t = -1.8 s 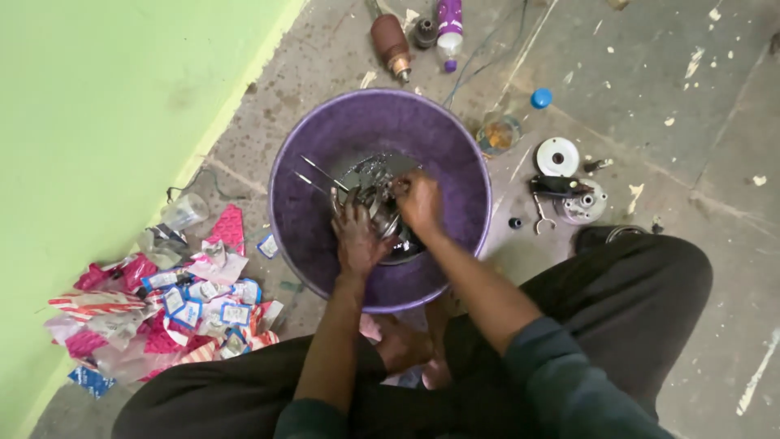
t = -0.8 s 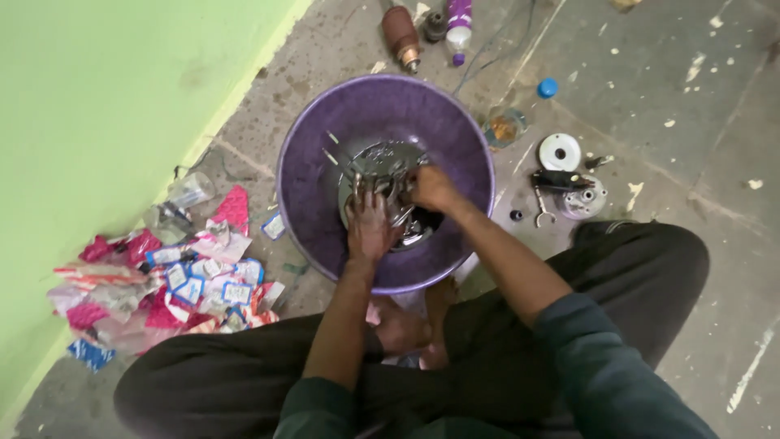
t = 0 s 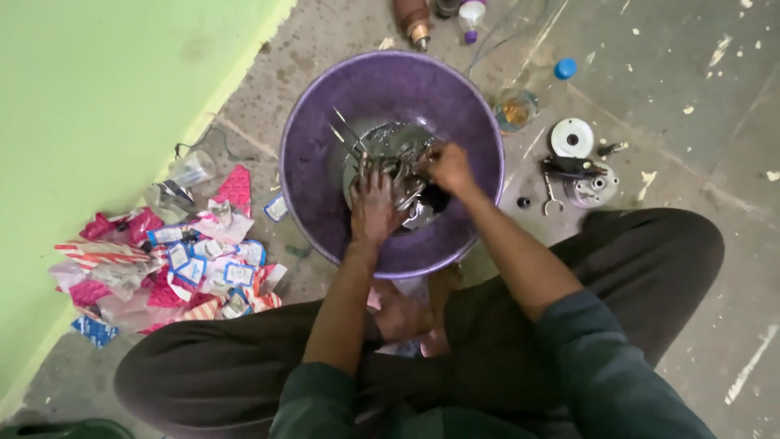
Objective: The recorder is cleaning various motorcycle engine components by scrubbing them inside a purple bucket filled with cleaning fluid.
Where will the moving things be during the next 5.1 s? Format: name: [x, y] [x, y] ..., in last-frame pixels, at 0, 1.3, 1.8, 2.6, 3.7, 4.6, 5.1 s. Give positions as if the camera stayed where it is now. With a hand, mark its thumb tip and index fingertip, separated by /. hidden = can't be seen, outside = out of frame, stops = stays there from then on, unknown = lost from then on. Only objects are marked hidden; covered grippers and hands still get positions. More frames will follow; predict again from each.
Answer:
metal motor housing with two long bolts: [395, 183] [394, 177] [402, 188] [425, 173] [423, 172] [427, 179] [422, 184]
small dark scrubbing rag: [427, 161] [433, 190] [427, 193] [443, 189] [439, 194] [444, 191] [442, 186]
left hand: [410, 211]/[387, 169] [379, 157]/[359, 154] [388, 173]/[370, 158] [420, 172]/[404, 145] [421, 165]/[403, 146] [425, 173]/[410, 159] [415, 171]/[400, 152]
right hand: [421, 156]/[425, 153] [437, 196]/[436, 186] [423, 199]/[421, 184] [442, 189]/[442, 177] [441, 196]/[440, 186] [443, 195]/[443, 184] [444, 182]/[449, 176]

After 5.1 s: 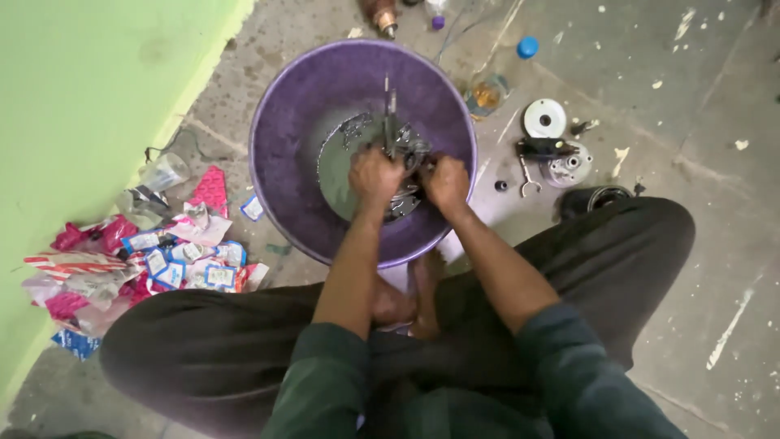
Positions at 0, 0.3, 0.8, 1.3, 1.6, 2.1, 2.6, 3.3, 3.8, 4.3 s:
metal motor housing with two long bolts: [405, 166] [379, 169] [371, 168] [373, 174] [373, 176] [380, 173] [382, 162] [381, 167] [372, 171] [371, 173]
small dark scrubbing rag: [425, 167] [424, 169] [408, 172] [394, 164] [391, 160] [400, 152] [402, 151] [415, 182] [394, 152] [402, 144]
left hand: [397, 153]/[381, 134] [363, 159]/[349, 122] [347, 141]/[331, 132] [357, 149]/[324, 134] [359, 154]/[326, 140] [363, 146]/[336, 133] [365, 141]/[332, 127] [361, 143]/[332, 129] [354, 140]/[329, 127] [344, 149]/[321, 140]
right hand: [427, 163]/[432, 157] [427, 173]/[428, 165] [414, 184]/[410, 175] [393, 170]/[391, 153] [394, 167]/[390, 154] [393, 167]/[397, 153] [403, 160]/[403, 146] [418, 200]/[417, 198] [387, 156]/[391, 143] [388, 149]/[395, 134]

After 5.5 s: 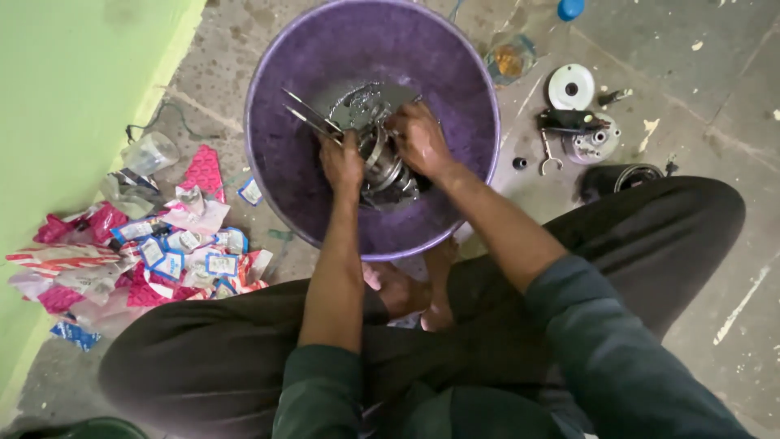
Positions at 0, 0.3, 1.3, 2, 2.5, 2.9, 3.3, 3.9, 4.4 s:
metal motor housing with two long bolts: [380, 161] [379, 153] [374, 145] stops
small dark scrubbing rag: [395, 129] [409, 124] [392, 114] [389, 120] [392, 109] [394, 112] [396, 121] [396, 118] [390, 116]
left hand: [352, 131]/[327, 122] [347, 129]/[334, 126] [342, 121]/[321, 115] [338, 129]/[326, 124] [337, 120]/[321, 120] [340, 129]/[324, 124] stops
right hand: [399, 135]/[389, 119] [400, 124]/[399, 113] [386, 114]/[388, 105] [387, 119]/[383, 110] [386, 109]/[389, 98] [385, 125]/[385, 114] [388, 117]/[391, 105] [384, 116]/[390, 109] [382, 124]/[384, 109]

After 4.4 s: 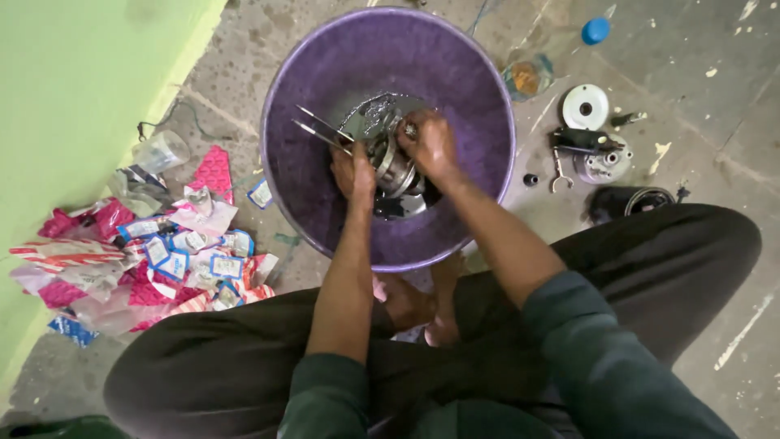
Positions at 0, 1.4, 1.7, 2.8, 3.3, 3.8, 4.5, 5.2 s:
metal motor housing with two long bolts: [390, 163] [396, 180] [393, 180] [399, 178] [399, 181] [397, 182] [400, 174] [401, 177]
small dark scrubbing rag: [409, 130] [436, 151] [414, 157] [419, 146] [419, 148] [419, 146] [447, 160] [446, 179]
left hand: [360, 140]/[345, 135] [371, 148]/[362, 145] [363, 153]/[359, 147] [368, 152]/[353, 141] [367, 154]/[348, 147] [367, 149]/[352, 139] stops
right hand: [402, 137]/[404, 123] [428, 149]/[432, 140] [411, 158]/[412, 148] [409, 160]/[408, 147] [412, 146]/[411, 139] [411, 146]/[415, 133] [444, 155]/[447, 142] [454, 184]/[435, 174]

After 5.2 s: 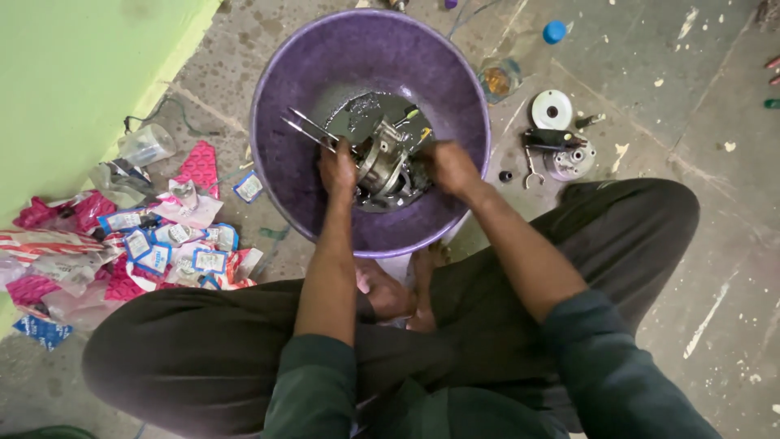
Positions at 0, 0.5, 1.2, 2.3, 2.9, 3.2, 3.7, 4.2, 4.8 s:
metal motor housing with two long bolts: [379, 166] [380, 167] [380, 165] [381, 163] [375, 160] [369, 165] [372, 162] [397, 156] [399, 160]
small dark scrubbing rag: [423, 165] [412, 127] [399, 128] [394, 127] [419, 162] [414, 164] [393, 154] [416, 143] [416, 149]
left hand: [342, 140]/[332, 133] [347, 140]/[337, 133] [346, 136]/[330, 132] [350, 138]/[328, 136] [342, 138]/[333, 127] [341, 140]/[328, 127] [356, 147]/[327, 130] [392, 134]/[347, 119] [399, 124]/[358, 122]
right hand: [431, 170]/[412, 160] [402, 134]/[402, 112] [388, 134]/[399, 122] [381, 138]/[392, 127] [416, 165]/[421, 151] [415, 164]/[413, 154] [387, 169]/[390, 143] [410, 153]/[411, 138] [416, 158]/[414, 148]

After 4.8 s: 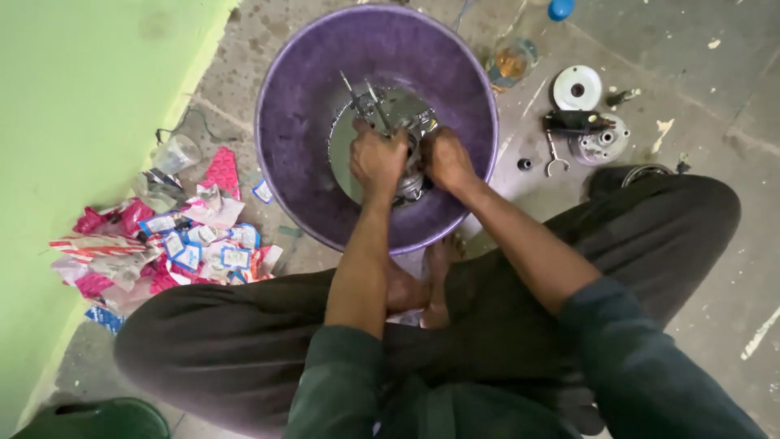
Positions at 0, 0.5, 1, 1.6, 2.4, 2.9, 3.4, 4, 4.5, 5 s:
metal motor housing with two long bolts: [407, 161] [413, 146] [405, 155] [415, 149] [410, 153] [399, 164] [384, 164] [378, 168] [385, 169] [384, 168]
small dark scrubbing rag: [427, 149] [430, 158] [434, 166] [433, 172] [432, 179] [425, 181] [421, 160] [401, 161] [405, 154] [406, 173]
left hand: [405, 125]/[366, 125] [423, 135]/[373, 115] [414, 129]/[375, 116] [431, 131]/[374, 112] [422, 130]/[372, 111] [405, 135]/[369, 119] [368, 152]/[344, 127] [357, 147]/[331, 138] [373, 139]/[334, 138] [368, 134]/[334, 136]
right hand: [426, 158]/[424, 148] [427, 152]/[426, 146] [433, 171]/[431, 158] [429, 169]/[433, 163] [433, 177]/[435, 168] [428, 184]/[427, 168] [423, 179]/[418, 157] [395, 169]/[394, 153] [400, 152]/[399, 145] [398, 169]/[396, 159]

